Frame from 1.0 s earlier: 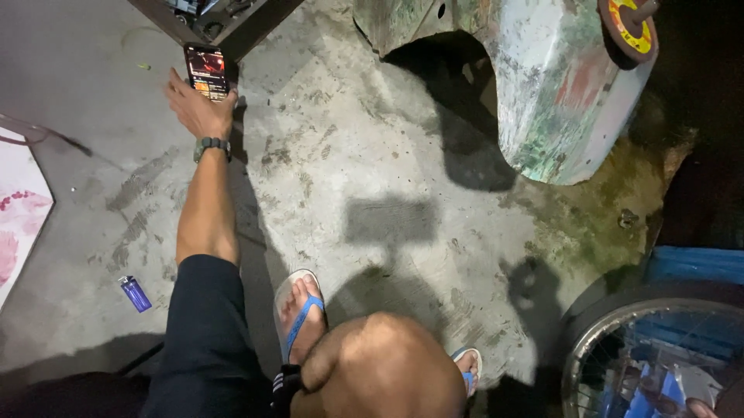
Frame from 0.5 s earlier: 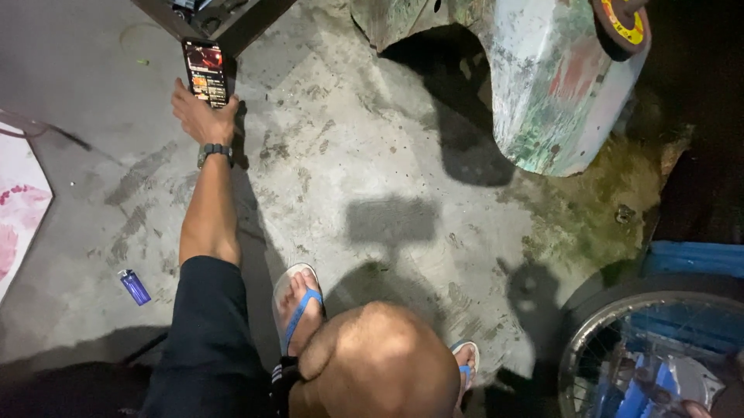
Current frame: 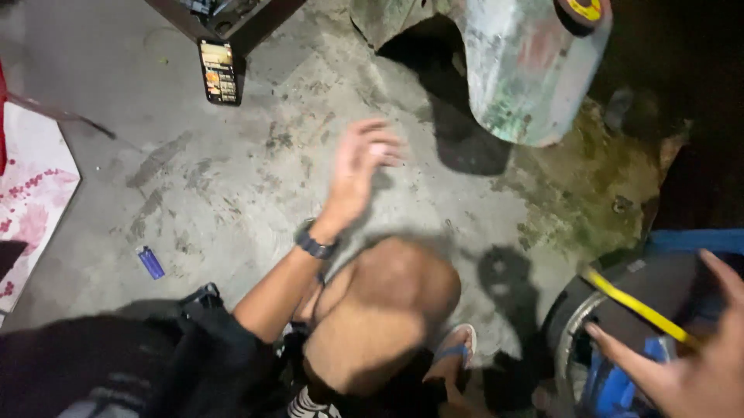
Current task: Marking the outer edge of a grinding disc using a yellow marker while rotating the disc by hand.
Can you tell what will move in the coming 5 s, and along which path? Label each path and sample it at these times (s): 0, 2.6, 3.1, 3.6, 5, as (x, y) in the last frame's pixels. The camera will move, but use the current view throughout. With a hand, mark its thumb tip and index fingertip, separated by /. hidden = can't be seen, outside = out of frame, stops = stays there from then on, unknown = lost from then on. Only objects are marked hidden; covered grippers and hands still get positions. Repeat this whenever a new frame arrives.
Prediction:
black smartphone with lit screen: (219, 71) (221, 53) (223, 53) (335, 230) (335, 230)
dark gray grinding disc: hidden hidden hidden (679, 361) (676, 401)
yellow brush-like marker: hidden hidden hidden (646, 378) outside
left hand: (365, 140)/(365, 116) (242, 63)/(204, 40) (247, 62)/(193, 42) (441, 155)/(450, 121) (670, 361)/outside

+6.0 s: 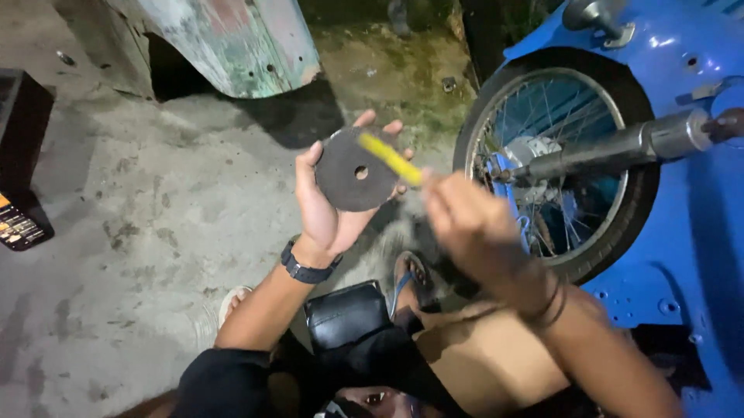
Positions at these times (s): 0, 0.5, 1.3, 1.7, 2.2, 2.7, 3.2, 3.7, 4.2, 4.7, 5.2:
dark gray grinding disc: (358, 170) (357, 168) (358, 171) (363, 169) (360, 167) (359, 172) (364, 173) (370, 179) (371, 178) (369, 180) (376, 176)
yellow brush-like marker: (409, 172) (411, 165) (381, 205) (428, 166) (397, 188) (374, 209) (404, 180) (409, 174) (386, 197) (462, 157) (469, 154)
left hand: (316, 145)/(369, 112) (316, 148)/(372, 118) (317, 146)/(372, 116) (321, 147)/(372, 118) (315, 147)/(359, 119) (317, 148)/(363, 122) (312, 143)/(374, 123) (308, 149)/(385, 135) (303, 141)/(383, 132) (319, 147)/(386, 128) (338, 149)/(395, 126)
right hand: (429, 189)/(428, 175) (423, 194)/(414, 177) (408, 218)/(401, 204) (439, 192)/(438, 178) (412, 214)/(401, 199) (403, 220)/(394, 209) (430, 194)/(431, 195) (422, 196)/(413, 184) (401, 208)/(405, 205) (470, 170)/(468, 148) (471, 166)/(474, 146)

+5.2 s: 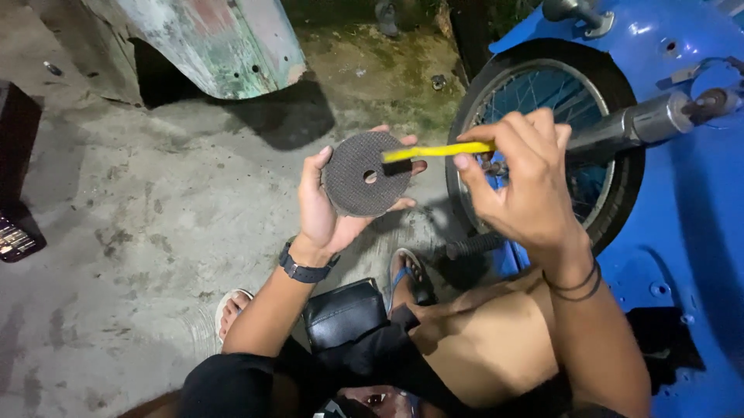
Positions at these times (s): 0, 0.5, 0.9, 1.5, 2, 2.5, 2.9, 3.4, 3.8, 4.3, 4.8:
dark gray grinding disc: (369, 174) (370, 179) (366, 180) (368, 180) (367, 181) (372, 185) (376, 189) (380, 191) stops
yellow brush-like marker: (459, 149) (468, 137) (455, 126) (457, 130) (456, 134) (456, 132) (464, 137) (440, 167) (424, 175) (435, 161) (457, 153)
left hand: (329, 148)/(386, 123) (331, 151)/(389, 133) (329, 155)/(386, 133) (331, 156)/(385, 135) (331, 157)/(385, 135) (338, 162)/(391, 141) (341, 165)/(393, 146) (348, 165)/(400, 148) (350, 166)/(402, 148) (349, 165)/(399, 150) (355, 166)/(404, 155)
right hand: (462, 161)/(463, 140) (431, 147)/(472, 142) (414, 143)/(454, 127) (418, 146)/(453, 129) (418, 150)/(453, 135) (399, 159)/(439, 139) (408, 162)/(450, 141) (401, 168)/(439, 152) (392, 184)/(419, 162) (389, 188)/(417, 168) (413, 164)/(449, 152)

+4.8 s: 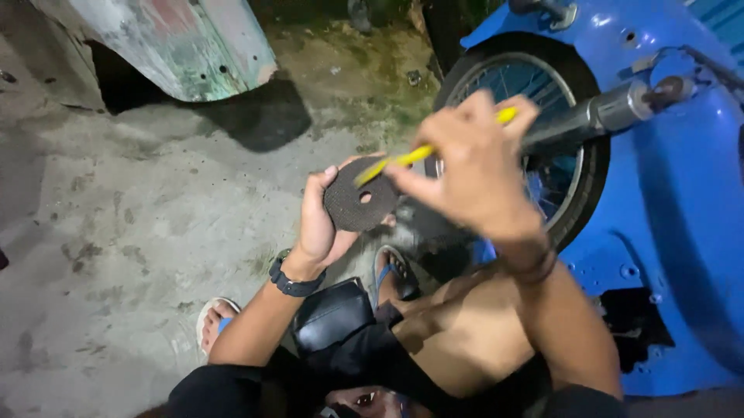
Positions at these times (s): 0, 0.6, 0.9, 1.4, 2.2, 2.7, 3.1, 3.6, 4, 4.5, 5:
dark gray grinding disc: (363, 194) (366, 195) (367, 199) (377, 204) (380, 206) (385, 205) (389, 206) (387, 203) (393, 209) (388, 209) (385, 206)
yellow brush-like marker: (430, 150) (434, 142) (419, 156) (434, 142) (420, 184) (456, 151) (442, 168) (451, 155) (468, 154) (427, 175) (456, 166)
left hand: (331, 168)/(380, 154) (332, 168)/(384, 156) (338, 172)/(381, 164) (358, 178)/(405, 165) (352, 175)/(377, 178) (359, 181)/(392, 170) (364, 179)/(386, 172) (359, 178)/(386, 172) (367, 182)/(396, 176) (363, 184)/(397, 174) (358, 178)/(395, 169)
right hand: (388, 163)/(423, 150) (380, 167)/(409, 163) (374, 182)/(400, 169) (405, 150)/(422, 138) (371, 193)/(409, 178) (394, 166)/(429, 159) (390, 180)/(424, 169) (390, 188)/(415, 173) (409, 170)/(441, 163) (380, 202)/(408, 184) (401, 182)/(437, 175)

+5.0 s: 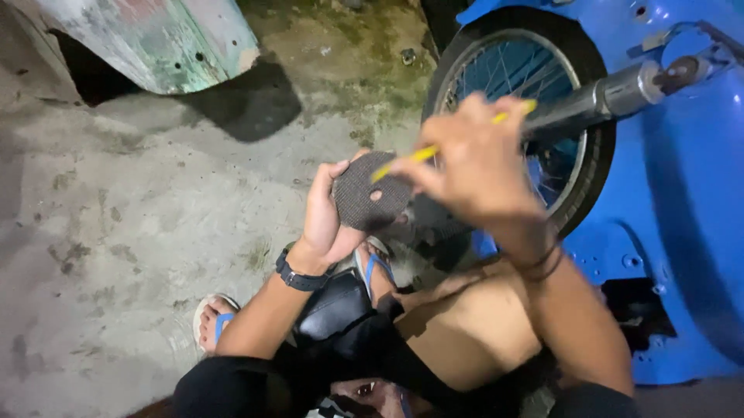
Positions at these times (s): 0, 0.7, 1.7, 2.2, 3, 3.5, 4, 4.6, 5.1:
dark gray grinding disc: (373, 192) (366, 186) (350, 179) (344, 172) (348, 173) stops
yellow brush-like marker: (445, 146) (430, 157) (411, 182) (445, 151) (424, 178) (445, 156) (444, 150) (407, 172) (455, 133)
left hand: (343, 164)/(382, 152) (333, 159)/(376, 145) (306, 151)/(361, 129) (297, 150)/(351, 121) (304, 151)/(362, 129) stops
right hand: (388, 166)/(426, 157) (377, 173)/(416, 158) (367, 191)/(393, 168) (389, 178)/(423, 168) (375, 209)/(398, 175) (391, 180)/(428, 161) (382, 196)/(406, 169) (363, 203)/(387, 174) (384, 167)/(423, 150)

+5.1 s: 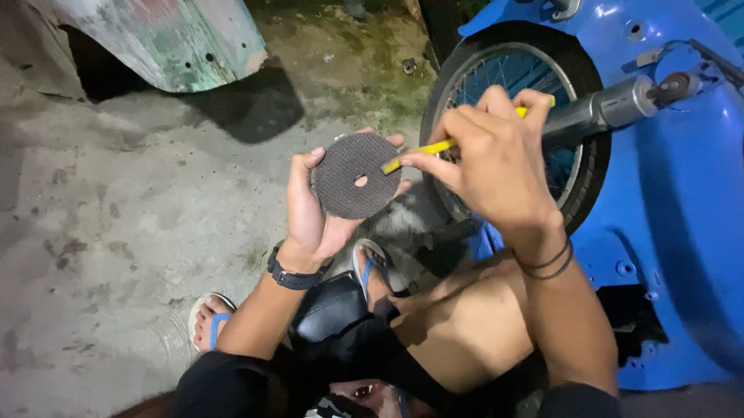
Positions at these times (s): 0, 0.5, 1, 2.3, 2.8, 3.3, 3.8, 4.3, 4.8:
yellow brush-like marker: (462, 139) (414, 183) (463, 142) (433, 155) (421, 170) (430, 142) (379, 204) (407, 154) (397, 168)
left hand: (315, 152)/(369, 130) (324, 152)/(373, 134) (325, 154)/(376, 136) (321, 142)/(375, 120) (317, 127)/(355, 116) (316, 140)/(367, 122) (313, 147)/(358, 121) (313, 151)/(351, 126) (318, 144)/(365, 116)
right hand: (391, 170)/(430, 154) (367, 199)/(404, 170) (392, 176)/(429, 161) (379, 165)/(414, 160) (383, 162)/(392, 158) (394, 135)/(406, 135) (343, 197)/(351, 191) (372, 158)/(382, 164) (372, 170)/(377, 174)

